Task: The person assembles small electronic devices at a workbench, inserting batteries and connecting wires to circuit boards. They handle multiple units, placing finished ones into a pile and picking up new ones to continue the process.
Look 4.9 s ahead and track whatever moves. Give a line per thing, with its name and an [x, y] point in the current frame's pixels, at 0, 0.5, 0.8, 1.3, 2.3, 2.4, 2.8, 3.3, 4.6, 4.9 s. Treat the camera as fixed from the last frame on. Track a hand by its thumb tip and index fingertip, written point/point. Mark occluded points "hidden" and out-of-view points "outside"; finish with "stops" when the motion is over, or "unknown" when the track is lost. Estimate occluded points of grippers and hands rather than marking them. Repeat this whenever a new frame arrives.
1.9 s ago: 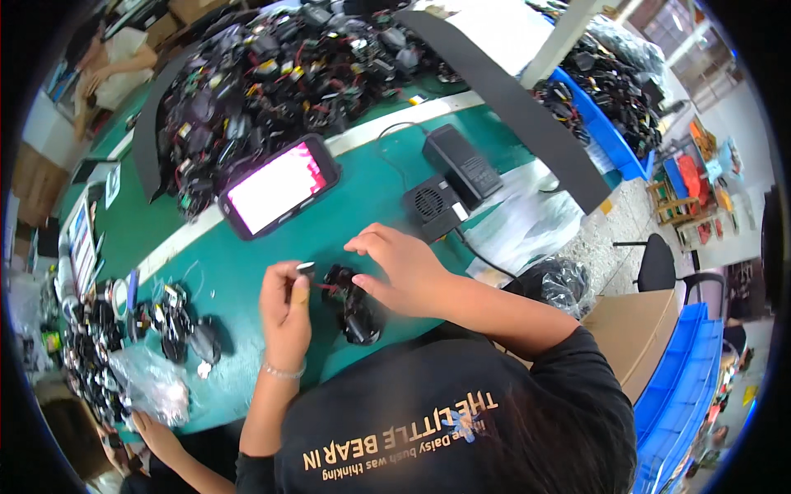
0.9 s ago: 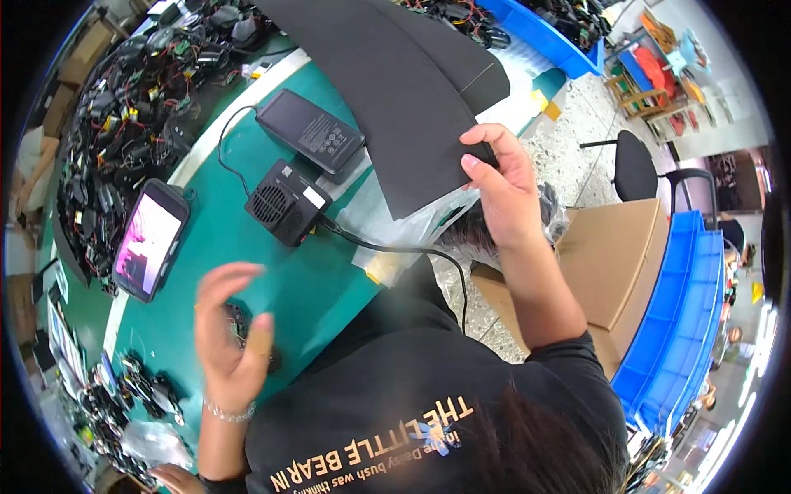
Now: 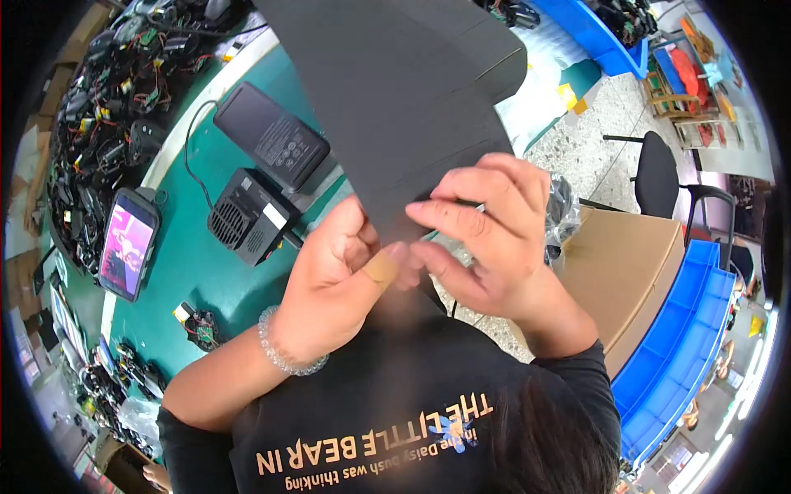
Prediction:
small silver battery with yellow tape: [182, 312] [182, 312] [182, 312] [182, 312] [182, 312] [182, 312] [182, 312] [182, 312] [182, 339] [183, 340]
long black foam sheet: [395, 105] [380, 86] [378, 79] [380, 73] [377, 76] [379, 75] [343, 33] stops
small black adhesive foam strip: hidden hidden hidden hidden [391, 194] [396, 196] [418, 274] [244, 332] [179, 348] [178, 347]
left hand: [404, 245]/[412, 208] [377, 214]/[374, 174] [365, 207]/[359, 146] [355, 206]/[351, 144] [364, 203]/[362, 155] [365, 203]/[366, 156] [339, 310]/[344, 270] [185, 308]/[170, 292] [199, 351]/[178, 337] [203, 355]/[181, 341]
right hand: [426, 240]/[429, 204] [398, 192]/[379, 137] [387, 184]/[374, 134] [379, 172]/[371, 143] [394, 200]/[407, 194] [402, 201]/[415, 192] [427, 288]/[447, 248] [246, 342]/[252, 325] [190, 348]/[157, 324] [188, 348]/[157, 322]

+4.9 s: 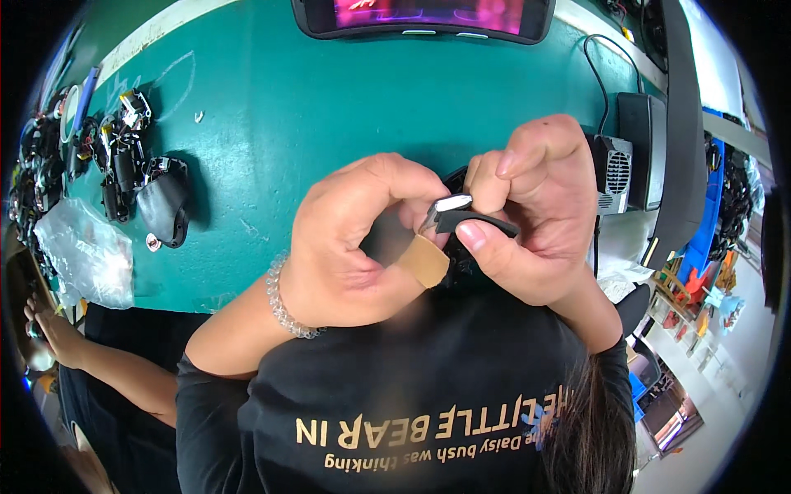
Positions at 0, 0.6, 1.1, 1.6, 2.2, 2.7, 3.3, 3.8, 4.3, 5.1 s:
small silver battery with yellow tape: [452, 204] [454, 204] [456, 203] [456, 206] [454, 204] [448, 215] [447, 237] [449, 242] [444, 241] [441, 254]
small black adhesive foam strip: [476, 221] [476, 224] [477, 223] [476, 219] [473, 212] [473, 215] [474, 228] [469, 246] [456, 245] [452, 255]
left hand: [435, 241]/[445, 202] [427, 242]/[439, 205] [432, 242]/[443, 205] [426, 242]/[442, 208] [437, 224]/[447, 194] [426, 223]/[444, 193] [422, 239]/[449, 209] [426, 233]/[463, 205] [435, 234]/[460, 202] [430, 236]/[457, 216]
right hand: [461, 226]/[501, 156] [462, 228]/[505, 170] [464, 226]/[494, 181] [458, 218]/[497, 183] [456, 222]/[482, 189] [469, 222]/[484, 200] [464, 235]/[489, 214] [456, 254]/[484, 232] [442, 268]/[470, 237] [435, 274]/[468, 233]

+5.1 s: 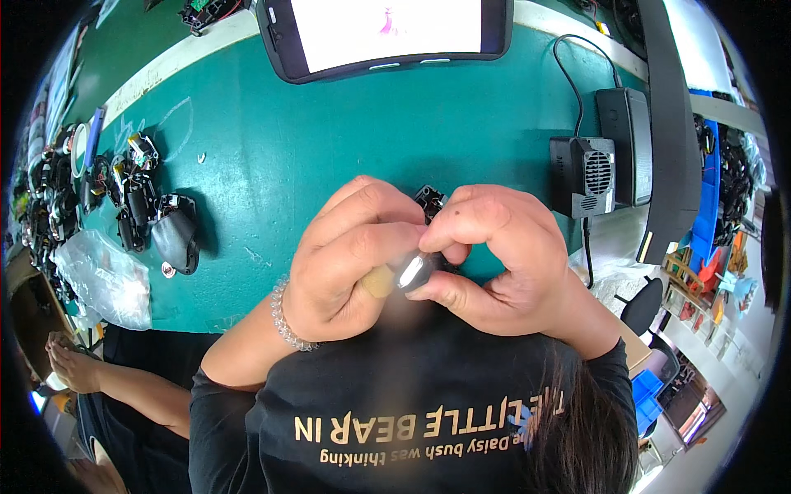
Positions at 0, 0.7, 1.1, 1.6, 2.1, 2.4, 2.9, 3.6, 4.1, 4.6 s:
black plastic device housing with circuit board: [429, 206] [429, 206] [429, 206] [429, 206] [429, 206] [429, 206] [425, 251] [441, 252] [442, 242] [436, 215]
small silver battery with yellow tape: [413, 270] [414, 249] [391, 223] [408, 210] [431, 209] [448, 176] [474, 184] [485, 255] [484, 212] [453, 197]
small black adhesive foam strip: [425, 270] [411, 258] [391, 230] [408, 220] [439, 213] [456, 181] [484, 187] [494, 241] hidden hidden
left hand: [407, 254]/[426, 235] [408, 261]/[424, 227] [391, 237]/[388, 217] [410, 236]/[392, 207] [409, 228]/[408, 220] [379, 197]/[348, 144] [418, 235]/[404, 162] [416, 225]/[445, 182] [428, 230]/[445, 169] [413, 211]/[414, 188]
right hand: [413, 288]/[433, 250] [424, 264]/[439, 236] [420, 244]/[426, 224] [414, 235]/[417, 208] [425, 226]/[420, 209] [453, 186]/[447, 163] [476, 197]/[476, 176] [483, 246]/[495, 244] [483, 216]/[493, 203] [461, 201]/[475, 195]

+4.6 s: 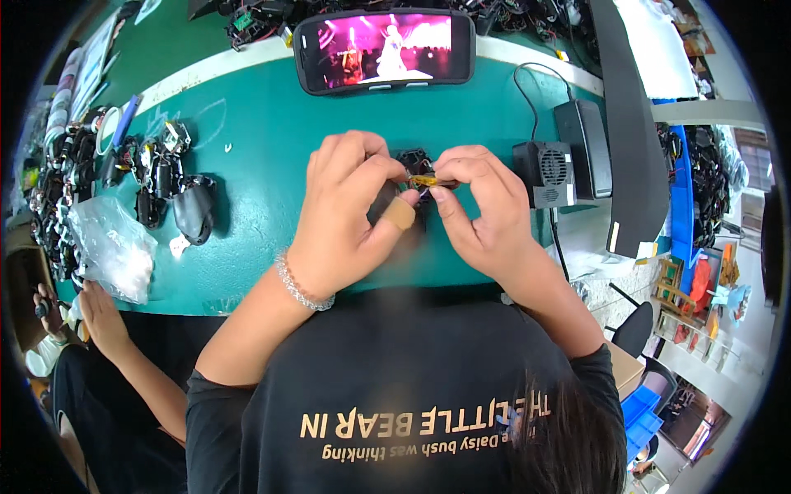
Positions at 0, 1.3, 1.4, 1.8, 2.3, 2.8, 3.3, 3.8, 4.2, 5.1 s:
black plastic device housing with circuit board: [414, 185] [404, 210] [405, 212] [407, 217] [406, 219] [412, 215] [413, 210] [419, 194] [420, 198] [415, 206]
small silver battery with yellow tape: [429, 182] [407, 163] [408, 165] [407, 176] [411, 175] [411, 174] [423, 167] [437, 156] [438, 163] [428, 172]
left hand: [398, 197]/[398, 175] [387, 177]/[402, 156] [386, 178]/[400, 157] [392, 193]/[402, 169] [389, 192]/[402, 171] [384, 194]/[399, 177] [393, 200]/[383, 180] [399, 176]/[394, 172] [397, 168]/[400, 153] [397, 176]/[406, 158]
right hand: [436, 187]/[445, 177] [414, 181]/[408, 152] [413, 186]/[406, 154] [414, 184]/[406, 165] [419, 182]/[408, 167] [413, 186]/[412, 169] [426, 178]/[429, 164] [431, 173]/[442, 159] [441, 175]/[444, 159] [436, 178]/[432, 168]

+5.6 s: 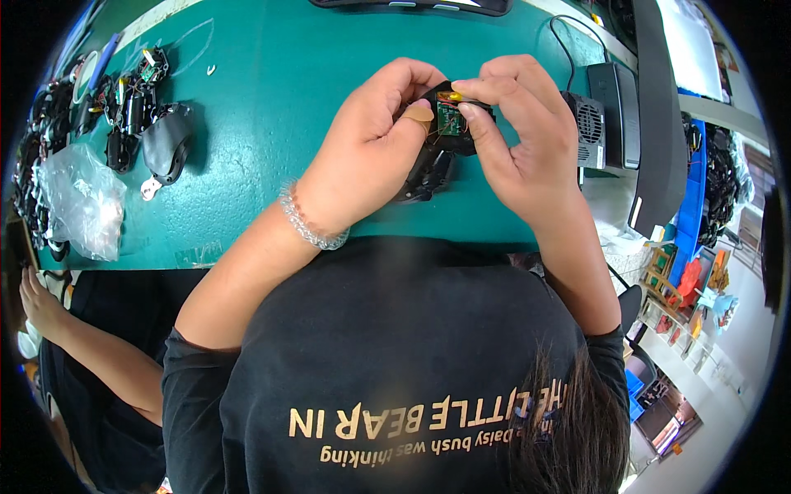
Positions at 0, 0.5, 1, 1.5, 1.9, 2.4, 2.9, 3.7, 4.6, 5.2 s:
black plastic device housing with circuit board: [440, 141] [442, 144] [447, 145] [455, 144] [455, 144] [452, 150] [452, 151] [448, 153] [443, 149] [477, 155]
small silver battery with yellow tape: [460, 99] [462, 103] [467, 97] [482, 87] [475, 96] [468, 105] [467, 104] [461, 110] [454, 106] [463, 152]
left hand: [428, 106]/[446, 91] [429, 111]/[446, 98] [429, 110]/[447, 100] [438, 110]/[449, 100] [437, 109]/[448, 101] [435, 112]/[449, 104] [437, 115]/[451, 107] [435, 117]/[450, 111] [428, 114]/[442, 104] [403, 135]/[463, 103]
right hand: [471, 106]/[469, 92] [473, 112]/[470, 95] [479, 111]/[476, 91] [493, 97]/[489, 82] [492, 104]/[489, 91] [484, 113]/[483, 101] [481, 113]/[481, 104] [477, 120]/[475, 110] [464, 120]/[471, 104] [463, 191]/[475, 124]

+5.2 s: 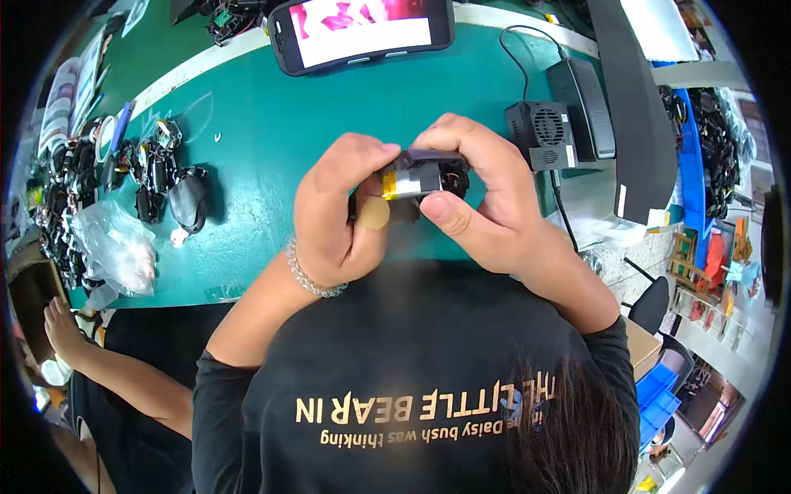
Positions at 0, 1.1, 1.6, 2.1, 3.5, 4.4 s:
black plastic device housing with circuit board: [423, 183] [411, 167] [391, 181] [296, 199] [147, 244] [154, 176]
small silver battery with yellow tape: [410, 183] [389, 130] [383, 127] [291, 158] hidden hidden
small black adhesive foam strip: [429, 178] [400, 125] [393, 124] [295, 142] hidden hidden
left hand: [368, 178]/[397, 145] [361, 151]/[370, 111] [357, 150]/[374, 120] [257, 227]/[277, 145] [129, 242]/[137, 218] [131, 180]/[145, 164]
right hand: [409, 215]/[420, 158] [386, 241]/[420, 103] [401, 185]/[405, 107] [305, 138]/[280, 85] [316, 215]/[306, 174] [324, 223]/[310, 208]

